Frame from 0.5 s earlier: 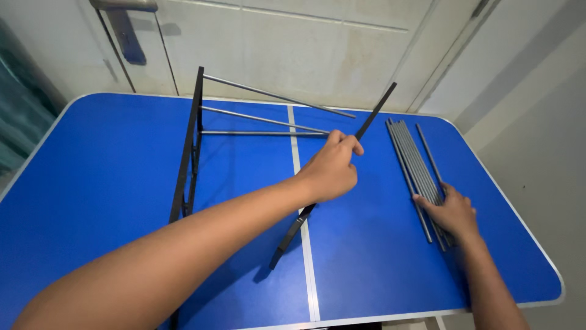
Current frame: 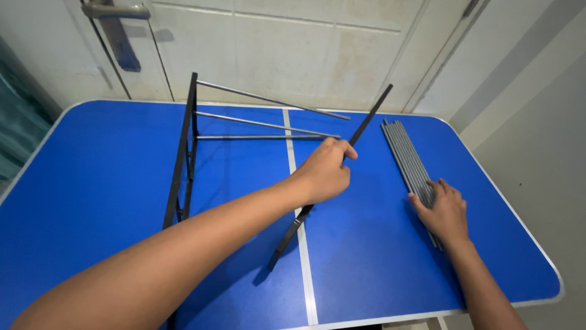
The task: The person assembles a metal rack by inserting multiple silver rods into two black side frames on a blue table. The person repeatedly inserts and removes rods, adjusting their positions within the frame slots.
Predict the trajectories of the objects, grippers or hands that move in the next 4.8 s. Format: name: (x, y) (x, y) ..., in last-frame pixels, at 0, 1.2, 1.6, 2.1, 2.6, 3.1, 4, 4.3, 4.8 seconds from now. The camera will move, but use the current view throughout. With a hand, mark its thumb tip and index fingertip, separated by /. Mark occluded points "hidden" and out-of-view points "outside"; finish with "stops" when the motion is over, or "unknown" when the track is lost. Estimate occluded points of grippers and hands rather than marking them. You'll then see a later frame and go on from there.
black side frame with rods: (181, 191) (140, 223) (148, 226) (197, 227) (232, 234) (255, 238) (249, 246) (248, 248) (243, 245)
black side frame: (330, 179) (339, 187) (354, 190) (362, 196) (365, 199) (363, 204) stops
silver metal rod: (273, 100) (239, 72) (166, 30) (133, 43) (169, 47) (186, 56) (199, 74) (194, 76) (170, 56)
left hand: (342, 168)/(352, 156) (138, 143)/(122, 104) (128, 155)/(110, 141) (174, 169)/(165, 165) (207, 179)/(193, 174) (228, 172)/(198, 147) (204, 142)/(205, 137) (206, 142)/(203, 139) (205, 132)/(199, 128)
right hand: (409, 195)/(429, 180) (382, 195)/(390, 176) (384, 188)/(387, 172) (390, 195)/(384, 187) (382, 204)/(376, 195) (344, 190)/(342, 180) (235, 154)/(234, 152) (232, 159)/(232, 157) (226, 153)/(225, 146)

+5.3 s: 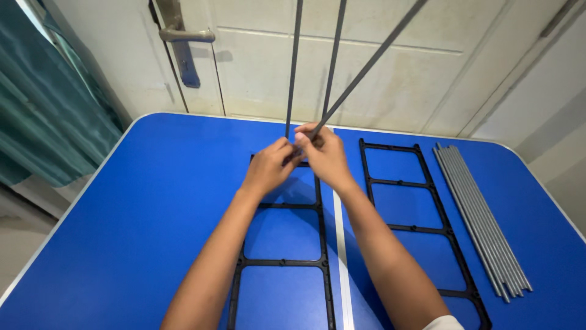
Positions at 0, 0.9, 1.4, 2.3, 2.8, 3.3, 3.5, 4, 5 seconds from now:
silver metal rod: (364, 71) (353, 112) (422, 99) (318, 120) (366, 111) outside (566, 111) (508, 196) hidden
left hand: (300, 159)/(294, 154) (254, 110)/(255, 112) (287, 134)/(285, 151) (278, 111)/(289, 114) (291, 121)/(311, 116) (311, 134)/(314, 117) (291, 128)/(288, 117) (290, 159)/(283, 140) (291, 164)/(286, 148)
right hand: (298, 135)/(296, 130) (417, 102)/(400, 109) (377, 115)/(369, 115) (346, 123)/(352, 122) (367, 112)/(347, 113) outside (564, 122)/(544, 135) (505, 200)/(510, 199) (456, 208)/(487, 197)

